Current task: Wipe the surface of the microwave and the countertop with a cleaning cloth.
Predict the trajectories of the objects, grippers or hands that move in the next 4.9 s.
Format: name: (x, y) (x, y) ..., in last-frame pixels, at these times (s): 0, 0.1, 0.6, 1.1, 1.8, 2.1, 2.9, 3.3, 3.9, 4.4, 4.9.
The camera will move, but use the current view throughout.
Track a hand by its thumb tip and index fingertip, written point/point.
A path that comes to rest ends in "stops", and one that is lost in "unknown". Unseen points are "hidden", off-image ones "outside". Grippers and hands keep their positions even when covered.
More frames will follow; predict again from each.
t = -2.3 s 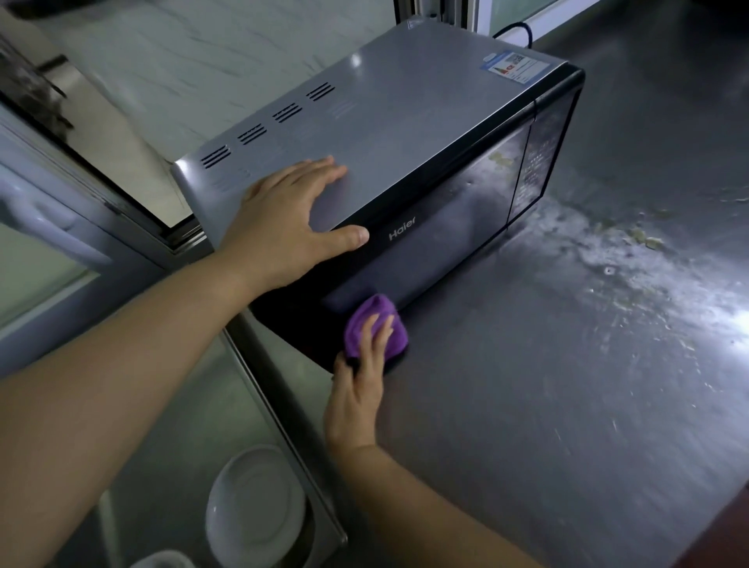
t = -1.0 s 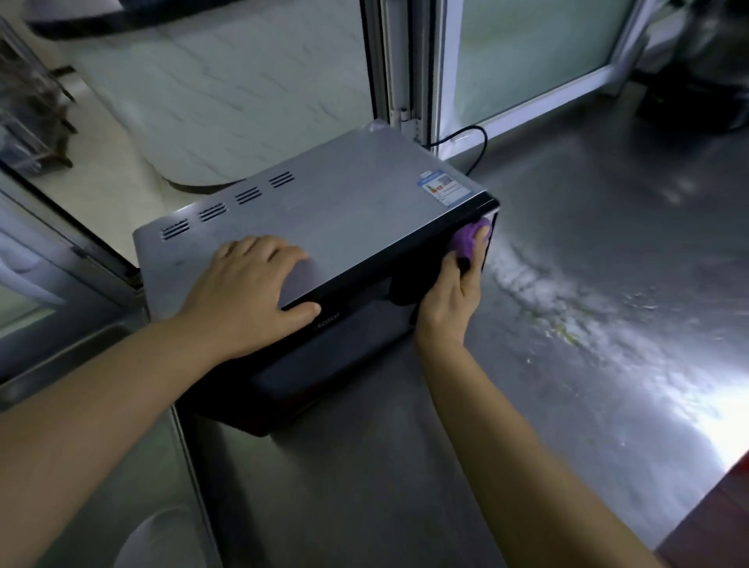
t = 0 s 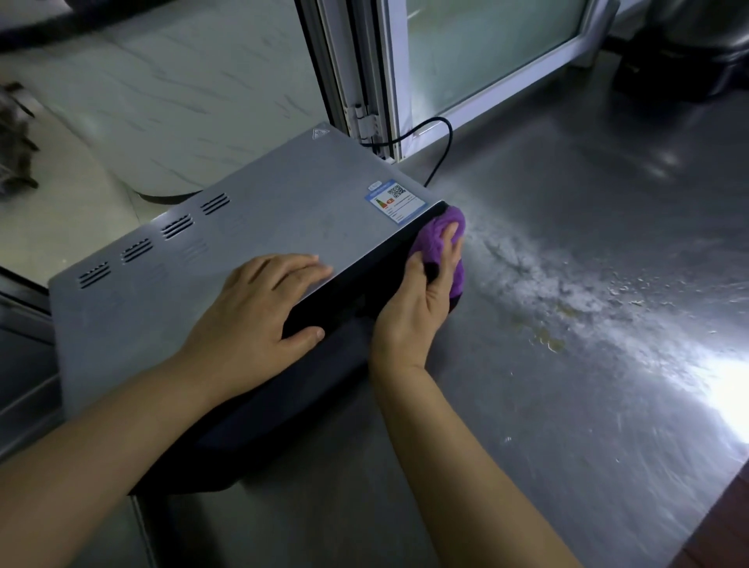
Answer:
purple and black cleaning cloth: (440, 248) (442, 245) (449, 295) (399, 281) (382, 314) (355, 319) (288, 364) (358, 371) (255, 406) (324, 399) (203, 438)
left hand: (320, 330)/(327, 269) (321, 329)/(327, 269) (318, 329)/(326, 267) (317, 320)/(326, 267) (299, 311)/(313, 282) (233, 365)/(256, 316) (214, 373)/(238, 319) (214, 371)/(237, 318) (199, 363)/(235, 319) (197, 353)/(234, 322) (158, 367)/(190, 333)
right hand: (412, 255)/(445, 222) (417, 255)/(458, 224) (431, 309)/(454, 291) (370, 306)/(396, 269) (354, 318)/(384, 293) (327, 339)/(355, 302) (262, 384)/(287, 344) (331, 392)/(353, 365) (219, 437)/(243, 387) (297, 423)/(324, 389) (169, 476)/(188, 421)

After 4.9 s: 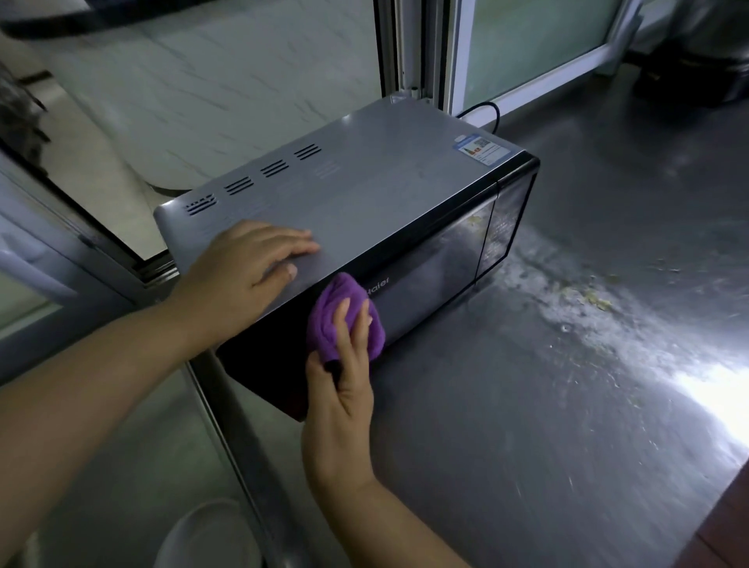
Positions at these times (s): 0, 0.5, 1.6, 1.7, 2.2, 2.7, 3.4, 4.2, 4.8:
purple and black cleaning cloth: (345, 321) (380, 350) (311, 379) (284, 380) (326, 398) (270, 397) (314, 418) (372, 406) (494, 323)
left hand: (295, 265)/(315, 244) (285, 262)/(310, 242) (276, 262)/(307, 245) (276, 263)/(306, 245) (274, 263)/(305, 246) (275, 260)/(306, 247) (273, 260)/(305, 247) (275, 260)/(304, 247) (282, 259)/(306, 243)
right hand: (312, 355)/(336, 303) (359, 372)/(382, 338) (282, 406)/(298, 366) (246, 415)/(263, 366) (308, 424)/(321, 386) (240, 433)/(255, 378) (306, 445)/(307, 402) (343, 434)/(334, 402) (457, 330)/(456, 313)

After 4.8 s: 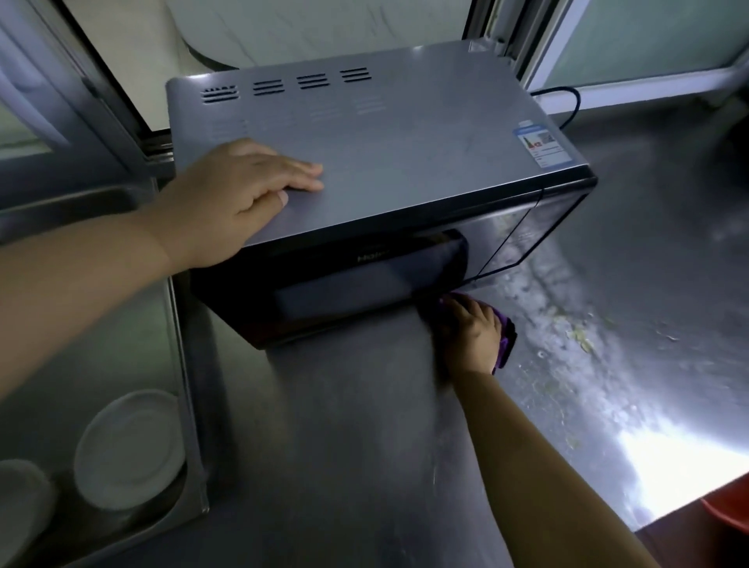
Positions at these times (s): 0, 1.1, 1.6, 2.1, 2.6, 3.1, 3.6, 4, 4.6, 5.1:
purple and black cleaning cloth: (477, 328) (335, 412) (193, 361) (200, 309) (193, 259) (200, 231) (215, 287) (218, 345) (222, 375) (235, 420)
left hand: (286, 194)/(317, 184) (157, 206)/(189, 185) outside/(16, 395) outside/(45, 391) (5, 409)/(47, 386) (44, 427)/(61, 409) outside/(39, 414) (59, 474)/(101, 447) (117, 514)/(137, 465) (184, 558)/(180, 457)
right hand: (440, 321)/(446, 304) (316, 452)/(307, 415) (182, 397)/(196, 359) (167, 308)/(191, 304) (156, 261)/(168, 241) (154, 202)/(182, 208) (176, 290)/(196, 277) (177, 367)/(186, 343) (166, 416)/(170, 384) (192, 477)/(184, 426)

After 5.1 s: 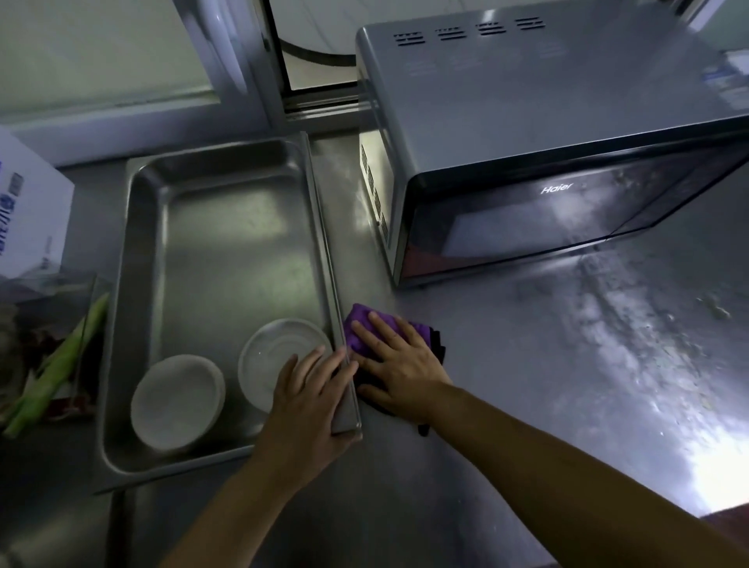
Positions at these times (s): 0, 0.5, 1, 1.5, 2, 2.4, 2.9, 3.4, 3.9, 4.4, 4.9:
purple and black cleaning cloth: (390, 343) (459, 352) (436, 387) (377, 474) (268, 520) (400, 513) (606, 419) (645, 425) (471, 448) (433, 323) (504, 460)
left hand: (359, 448)/(352, 365) (364, 433)/(359, 363) (305, 433)/(296, 391) outside outside (305, 551)/(301, 512) (524, 469)/(502, 445) (516, 479)/(501, 454) (433, 504)/(420, 478) (428, 465)/(423, 444) (437, 458)/(428, 437)
right hand: (357, 386)/(344, 345) (439, 374)/(427, 340) (402, 410)/(394, 366) (331, 504)/(337, 444) outside/(211, 526) (373, 565)/(354, 508) (577, 447)/(563, 401) (610, 456)/(595, 410) (465, 503)/(428, 474) (416, 354)/(391, 325) (504, 522)/(464, 486)

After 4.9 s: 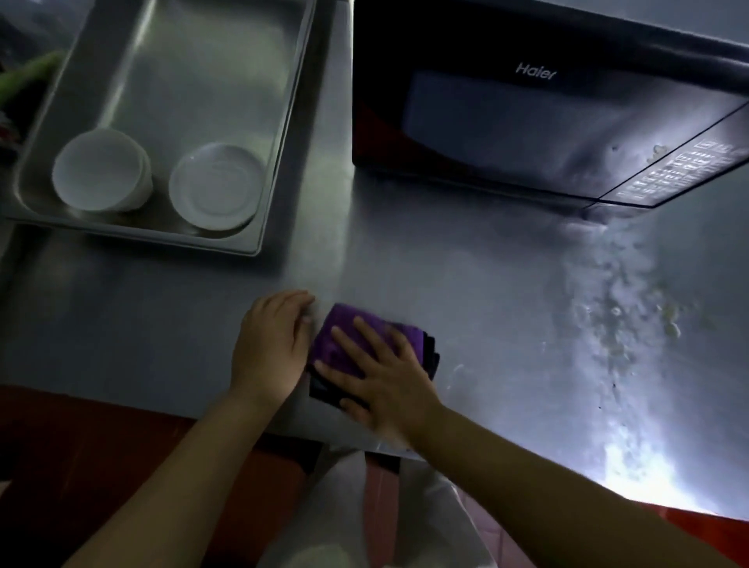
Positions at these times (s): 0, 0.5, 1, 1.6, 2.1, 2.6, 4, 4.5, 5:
purple and black cleaning cloth: (370, 354) (437, 310) (470, 227) (492, 381) (528, 312) (560, 283) (625, 266) (616, 408) (670, 337)
left hand: (302, 317)/(306, 301) (376, 322)/(377, 302) (413, 341)/(409, 321) (438, 360)/(432, 338) (435, 375)/(428, 356) (456, 373)/(456, 357) (562, 332)/(555, 314) (579, 340)/(574, 325) (615, 336)/(613, 321)
right hand: (342, 401)/(321, 357) (425, 346)/(399, 321) (448, 250)/(432, 219) (472, 430)/(448, 387) (510, 342)/(487, 309) (524, 300)/(522, 260) (597, 293)/(583, 255) (611, 457)/(583, 418) (649, 372)/(627, 331)

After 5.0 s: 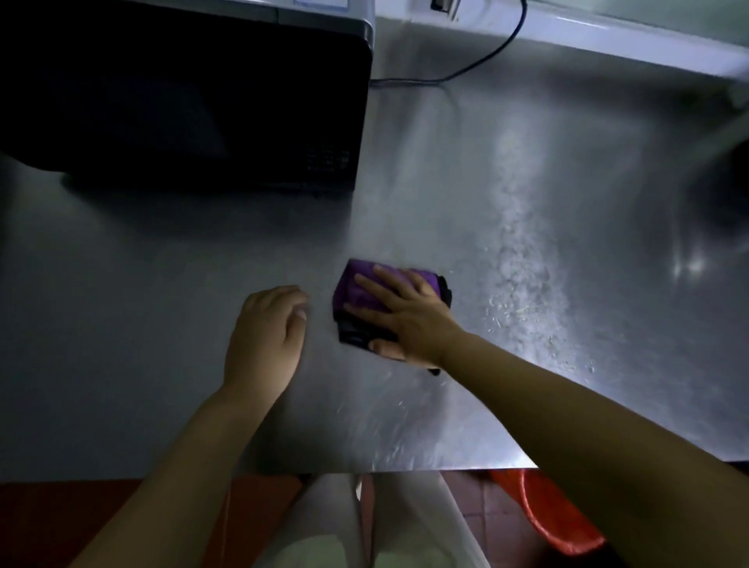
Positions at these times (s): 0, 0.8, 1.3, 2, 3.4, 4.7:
purple and black cleaning cloth: (389, 302) (425, 290) (488, 365) (523, 266) (623, 398) (579, 355)
left hand: (295, 311)/(303, 295) (348, 322)/(356, 305) (418, 311)/(423, 298) (451, 314)/(452, 300) (498, 335)/(502, 328) (361, 332)/(373, 317)
right hand: (370, 340)/(351, 303) (397, 323)/(384, 282) (475, 399)/(453, 368) (496, 293)/(489, 253) (581, 389)/(603, 359) (545, 338)/(570, 315)

